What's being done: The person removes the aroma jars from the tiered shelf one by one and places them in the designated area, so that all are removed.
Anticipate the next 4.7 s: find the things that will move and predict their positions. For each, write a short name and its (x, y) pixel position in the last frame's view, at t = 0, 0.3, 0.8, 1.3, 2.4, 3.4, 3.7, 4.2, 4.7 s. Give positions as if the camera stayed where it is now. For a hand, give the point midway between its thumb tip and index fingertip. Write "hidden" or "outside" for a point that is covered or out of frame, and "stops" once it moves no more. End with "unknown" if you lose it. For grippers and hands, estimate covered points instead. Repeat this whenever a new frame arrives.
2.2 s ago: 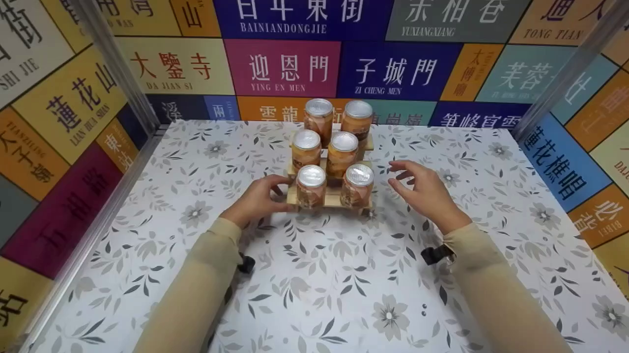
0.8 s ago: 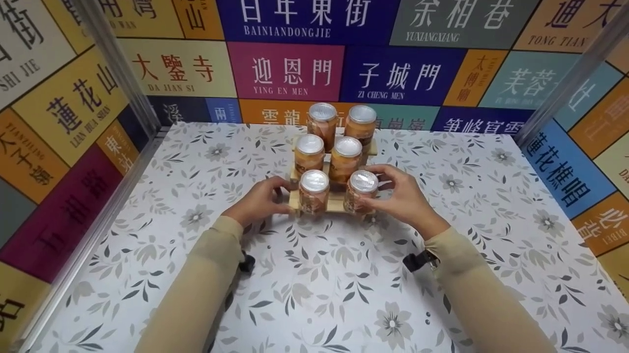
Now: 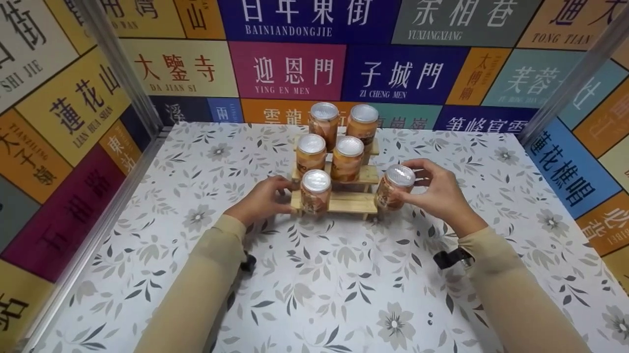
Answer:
orange-brown aroma can with silver lid: (395, 187) (393, 188) (401, 180) (399, 168) stops
orange-brown aroma can with silver lid: (316, 192) (316, 192) (316, 192) (316, 192) (316, 192) (316, 192) (315, 191) (315, 192) (339, 199)
right hand: (403, 176) (402, 177) (409, 169) (407, 156) (406, 162) (334, 185) (328, 181) (323, 183) (347, 192)

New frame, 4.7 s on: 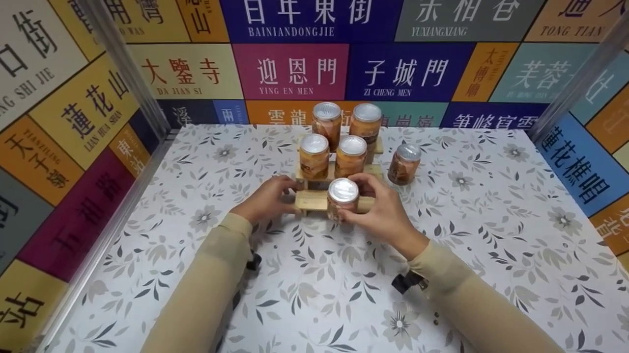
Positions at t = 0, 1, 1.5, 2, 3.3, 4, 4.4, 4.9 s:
orange-brown aroma can with silver lid: (343, 199) (423, 185) (436, 171) (434, 169) stops
yellow-orange aroma can with silver lid: (351, 158) (351, 158) (351, 158) (351, 158) (351, 158) (350, 158) (359, 162) (386, 171)
right hand: (351, 192) (433, 174) (448, 160) (446, 158) (369, 152) (360, 150) (369, 153) (397, 160)

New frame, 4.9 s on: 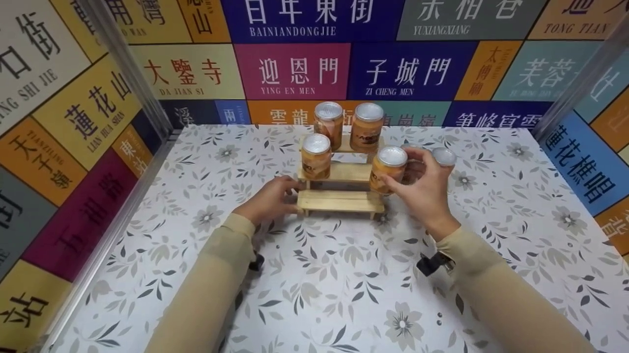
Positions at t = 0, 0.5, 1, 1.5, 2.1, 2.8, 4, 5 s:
yellow-orange aroma can with silver lid: (388, 171) (410, 179) (409, 187) stops
yellow-orange aroma can with silver lid: (316, 157) (316, 157) (316, 157) (316, 157) (316, 157) (316, 157) (328, 162) (355, 172)
right hand: (399, 160) (421, 170) (420, 178) (419, 180) (372, 163) (330, 153) (336, 153) (366, 162)

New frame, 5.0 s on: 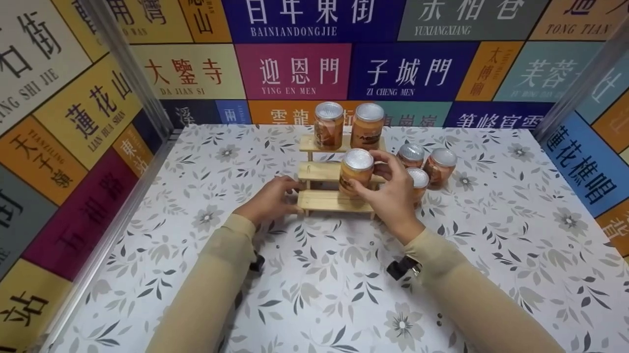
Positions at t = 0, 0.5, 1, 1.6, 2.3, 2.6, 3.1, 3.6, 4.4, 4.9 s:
yellow-orange aroma can with silver lid: (356, 173) (384, 193) (420, 203) (449, 194) (445, 195) (445, 195) (448, 188) stops
right hand: (366, 163) (396, 183) (432, 194) (463, 183) (458, 184) (458, 184) (450, 173) (414, 150) (378, 113) (375, 116)

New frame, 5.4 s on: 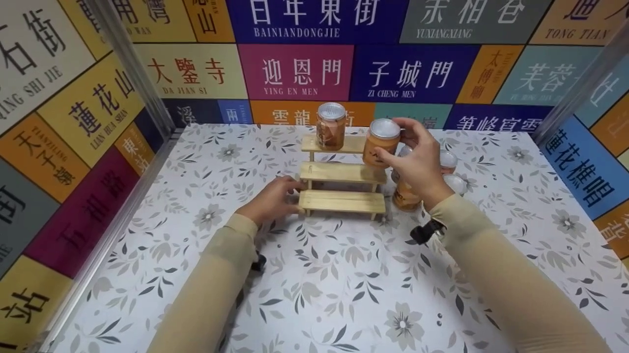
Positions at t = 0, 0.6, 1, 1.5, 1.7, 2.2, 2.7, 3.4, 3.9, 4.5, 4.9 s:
orange aroma can with silver lid: (381, 143) (404, 192) (411, 209) (409, 219) (410, 219) (405, 221) stops
orange-brown aroma can with silver lid: (331, 126) (331, 126) (331, 126) (331, 126) (331, 126) (331, 126) (331, 126) (331, 124) (333, 132) (357, 159) (387, 178)
right hand: (392, 132) (414, 181) (423, 201) (421, 212) (422, 211) (401, 176) (363, 132) (335, 111) (338, 118) (363, 146) (395, 164)

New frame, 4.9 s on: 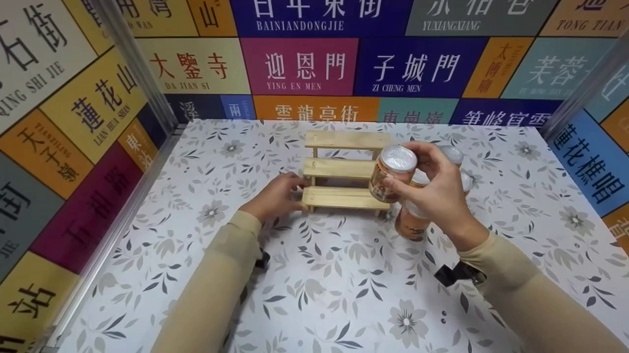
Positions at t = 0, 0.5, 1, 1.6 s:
orange-brown aroma can with silver lid: (392, 175) (433, 188) (466, 201) (458, 218)
right hand: (400, 160) (444, 173) (478, 187) (469, 206)

